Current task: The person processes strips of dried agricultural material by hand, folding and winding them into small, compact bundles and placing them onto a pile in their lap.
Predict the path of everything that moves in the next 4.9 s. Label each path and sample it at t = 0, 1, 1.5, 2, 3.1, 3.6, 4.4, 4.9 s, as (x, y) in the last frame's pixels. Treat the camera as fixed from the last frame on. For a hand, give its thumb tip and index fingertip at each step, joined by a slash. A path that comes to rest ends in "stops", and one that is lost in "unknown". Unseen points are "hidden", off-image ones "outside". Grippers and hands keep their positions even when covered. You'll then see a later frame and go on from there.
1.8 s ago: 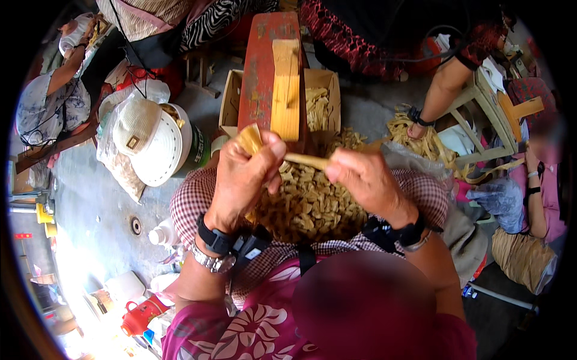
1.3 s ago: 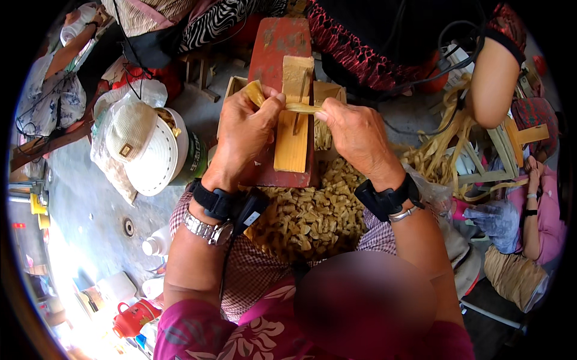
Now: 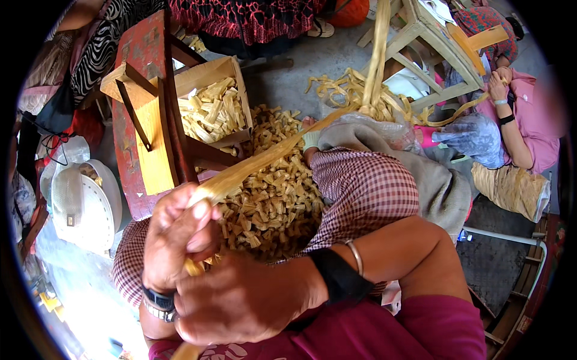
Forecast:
left hand: (199, 204)/(212, 208) (176, 210)/(169, 201) (200, 218)/(196, 173) (176, 205)/(200, 171) (161, 198)/(173, 194) (130, 198)/(133, 197) (138, 166)/(144, 174) (220, 207)/(253, 233)
right hand: (199, 328)/(195, 319) (178, 209)/(197, 195) (201, 192)/(201, 183) (202, 162)/(197, 147) (205, 203)/(211, 198) (202, 201)/(225, 200) (174, 161)/(191, 158) (202, 331)/(193, 319)

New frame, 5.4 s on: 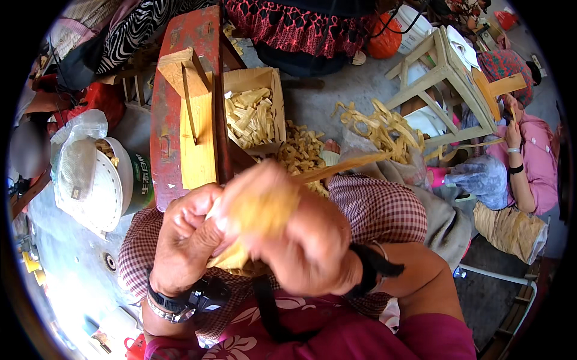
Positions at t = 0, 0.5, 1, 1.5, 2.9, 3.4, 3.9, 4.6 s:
left hand: (223, 211)/(232, 212) (233, 214)/(216, 202) (256, 239)/(252, 180) (211, 198)/(271, 202) (144, 187)/(192, 191) (178, 204)/(184, 207) (143, 118)/(155, 117) (200, 221)/(205, 203)
right hand: (241, 236)/(229, 225) (226, 208)/(238, 204) (258, 205)/(248, 198) (287, 203)/(257, 153) (245, 237)/(259, 230) (240, 232)/(256, 228) (224, 126)/(247, 124) (219, 186)/(236, 175)

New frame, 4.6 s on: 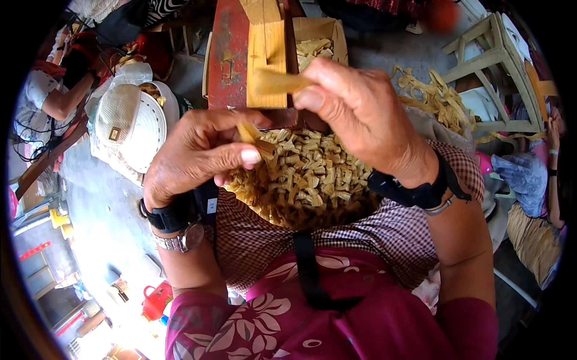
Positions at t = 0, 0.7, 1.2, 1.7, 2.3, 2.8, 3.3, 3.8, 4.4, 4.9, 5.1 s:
left hand: (260, 145)/(265, 130) (353, 172)/(366, 172) (275, 129)/(258, 117) (262, 158)/(256, 109) (287, 130)/(300, 94) (218, 107)/(291, 131) (246, 104)/(265, 103) (209, 61)/(215, 60) (242, 91)/(242, 110) (328, 145)/(349, 186) (301, 122)/(318, 128)
right hand: (294, 99)/(312, 93) (248, 317)/(251, 299) (291, 104)/(295, 119) (282, 167)/(299, 125) (302, 117)/(301, 92) (347, 125)/(336, 117) (309, 131)/(311, 125) (306, 82)/(324, 94) (306, 84)/(316, 90) (237, 293)/(245, 279) (248, 306)/(249, 285)

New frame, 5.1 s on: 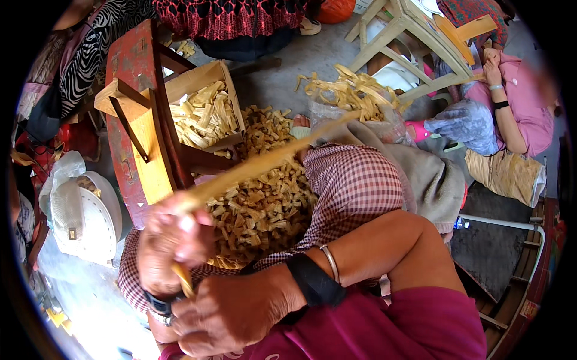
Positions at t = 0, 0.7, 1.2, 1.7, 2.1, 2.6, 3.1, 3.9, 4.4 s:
left hand: (179, 214)/(198, 208) (161, 227)/(145, 221) (141, 257)/(144, 224) (153, 231)/(149, 180) (83, 222)/(113, 206) (133, 193)/(147, 189) (95, 168)/(103, 167) (176, 223)/(193, 230) (238, 220)/(251, 220)
right hand: (207, 353)/(200, 338) (152, 222)/(167, 221) (157, 246)/(172, 224) (160, 218)/(161, 194) (183, 202)/(199, 191) (189, 194)/(193, 182) (170, 147)/(191, 144) (175, 216)/(172, 204) (221, 316)/(213, 310)

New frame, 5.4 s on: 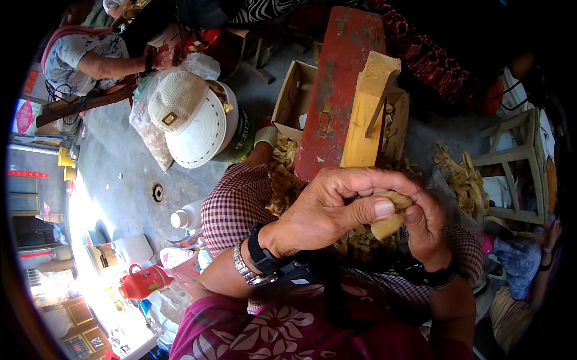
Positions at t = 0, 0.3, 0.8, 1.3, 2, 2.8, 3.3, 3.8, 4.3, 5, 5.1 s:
left hand: (392, 208)/(408, 187) (403, 218)/(414, 179) (362, 157)/(402, 184) (380, 184)/(379, 179) (363, 92)/(368, 97) (398, 216)/(389, 236) (378, 190)/(389, 182) (378, 191)/(378, 178) (411, 224)/(417, 162) (326, 129)/(377, 148) (335, 129)/(383, 144)
right hand: (403, 212)/(390, 191) (403, 204)/(392, 188) (417, 199)/(420, 196) (385, 197)/(384, 185) (423, 123)/(424, 136) (315, 283)/(324, 278) (407, 167)/(395, 175) (387, 189)/(383, 178) (420, 198)/(413, 177) (420, 183)/(420, 186) (413, 180)/(416, 182)

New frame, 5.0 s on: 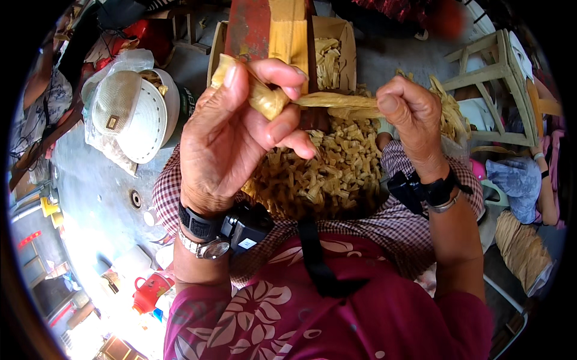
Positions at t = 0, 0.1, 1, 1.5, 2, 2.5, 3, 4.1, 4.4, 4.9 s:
left hand: (217, 63)/(289, 63) (224, 58)/(299, 59) (251, 59)/(245, 63) (256, 19)/(257, 32) (325, 120)/(328, 152) (346, 137)/(346, 142) (314, 121)/(314, 127) (340, 116)/(345, 83) (299, 83)/(352, 99) (272, 67)/(329, 86)
right hand: (372, 100)/(376, 106) (364, 99)/(370, 102) (342, 107)/(350, 115) (332, 42)/(347, 50) (271, 236)/(285, 211) (381, 113)/(368, 109) (331, 91)/(323, 102) (350, 100)/(325, 90) (390, 94)/(348, 86) (337, 126)/(337, 137)

